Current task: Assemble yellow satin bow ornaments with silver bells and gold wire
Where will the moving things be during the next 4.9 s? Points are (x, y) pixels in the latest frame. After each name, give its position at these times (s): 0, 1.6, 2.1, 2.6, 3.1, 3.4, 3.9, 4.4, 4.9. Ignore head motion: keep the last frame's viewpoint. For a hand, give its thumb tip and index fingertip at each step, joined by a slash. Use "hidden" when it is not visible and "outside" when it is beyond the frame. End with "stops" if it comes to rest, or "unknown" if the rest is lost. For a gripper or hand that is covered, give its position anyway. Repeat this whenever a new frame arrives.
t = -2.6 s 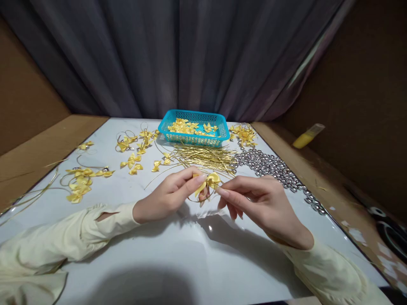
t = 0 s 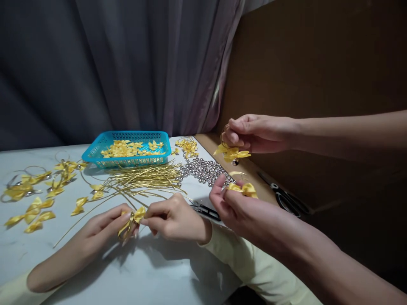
left hand: (130, 214)/(130, 234) (125, 219)/(126, 236) (125, 220)/(125, 238) (124, 221)/(124, 237) (123, 221)/(124, 237) (124, 213)/(125, 232) (122, 212)/(119, 232) (122, 213)/(119, 234) (123, 213)/(122, 232)

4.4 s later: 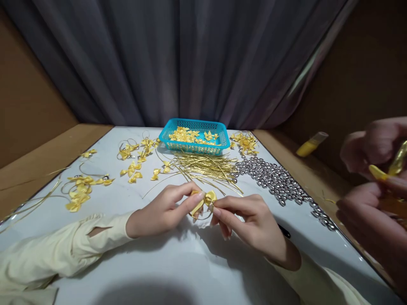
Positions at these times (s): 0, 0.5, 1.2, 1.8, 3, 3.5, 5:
left hand: (202, 196)/(197, 213) (202, 196)/(199, 213) (204, 199)/(201, 214) (204, 201)/(202, 215) (201, 201)/(196, 207) (201, 205)/(199, 210) (197, 206)/(204, 210)
right hand: (214, 208)/(211, 225) (216, 211)/(217, 230) (222, 213)/(223, 237) (214, 212)/(215, 232) (211, 206)/(211, 221) (209, 206)/(209, 215) unknown

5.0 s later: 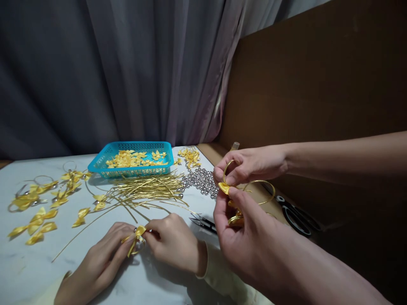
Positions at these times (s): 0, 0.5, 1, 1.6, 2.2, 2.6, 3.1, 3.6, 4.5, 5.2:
yellow satin bow with silver bell and gold wire: (137, 236) (137, 236) (137, 237) (137, 237) (138, 234) (137, 233) (138, 231) (132, 218) (134, 233) (139, 242)
left hand: (129, 241)/(139, 242) (129, 241)/(139, 242) (129, 240)/(140, 240) (127, 240)/(137, 244) (129, 239)/(136, 245) (130, 237)/(135, 245) (130, 234)/(133, 244) (129, 216)/(129, 231) (136, 227)/(136, 239) (140, 237)/(136, 255)

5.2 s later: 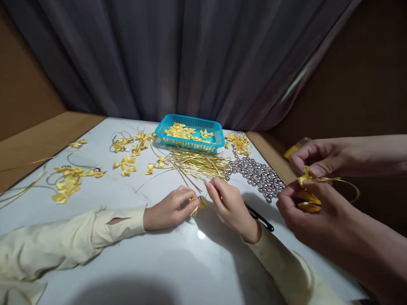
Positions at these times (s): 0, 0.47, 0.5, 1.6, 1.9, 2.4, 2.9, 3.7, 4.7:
left hand: (199, 201)/(194, 213) (197, 200)/(198, 208) (197, 200)/(198, 208) (193, 204)/(194, 211) (191, 204)/(197, 209) (190, 204)/(195, 210) (191, 202)/(196, 210) (193, 202)/(194, 209) (192, 199)/(190, 208)
right hand: (206, 185)/(214, 199) (196, 191)/(204, 203) (197, 191)/(204, 203) (198, 195)/(196, 197) (203, 195)/(201, 193) (207, 191)/(210, 188) (208, 193)/(212, 187) (208, 191)/(211, 186) (211, 186)/(214, 183)

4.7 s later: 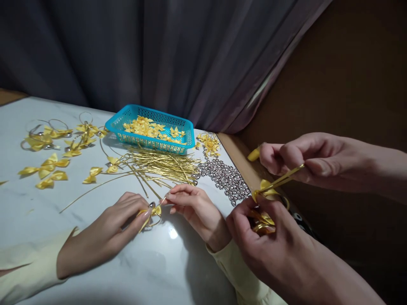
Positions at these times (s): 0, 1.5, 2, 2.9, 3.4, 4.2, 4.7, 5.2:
yellow satin bow with silver bell and gold wire: (153, 212) (153, 215) (149, 232) (153, 229) (154, 222) (154, 227) (150, 239) (149, 237)
left hand: (147, 215)/(144, 226) (155, 208)/(148, 229) (153, 223)/(153, 235) (158, 219)/(149, 237) (158, 211)/(148, 230) (156, 219)/(148, 237) (155, 231)/(145, 247) (151, 232)/(145, 248)
right hand: (169, 198)/(175, 194) (165, 198)/(166, 181) (162, 203)/(157, 187) (180, 184)/(178, 183) (184, 180)/(180, 180) (196, 171)/(196, 170) (189, 176)/(189, 175) (200, 172)/(200, 170)

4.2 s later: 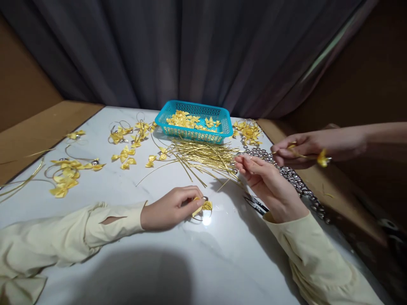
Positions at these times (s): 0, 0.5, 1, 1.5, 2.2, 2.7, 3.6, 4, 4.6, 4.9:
yellow satin bow with silver bell and gold wire: (203, 206) (204, 213) (203, 212) (202, 206) (201, 206) (204, 202) (204, 206) (203, 217) (202, 217) (204, 201)
left hand: (205, 200)/(199, 213) (204, 209)/(197, 221) (203, 209)/(198, 221) (201, 204)/(197, 215) (200, 200)/(194, 214) (202, 198)/(196, 211) (202, 214)/(197, 217) (205, 218)/(200, 232) (196, 232)/(198, 222) (196, 209)/(189, 199)
right hand: (240, 159)/(241, 158) (239, 161)/(237, 161) (250, 157)/(248, 156) (218, 192)/(215, 203) (200, 208)/(209, 213) (204, 207)/(211, 211) (210, 209)/(214, 217) (212, 219)/(214, 228) (209, 221)/(213, 227) (208, 203)/(212, 210)

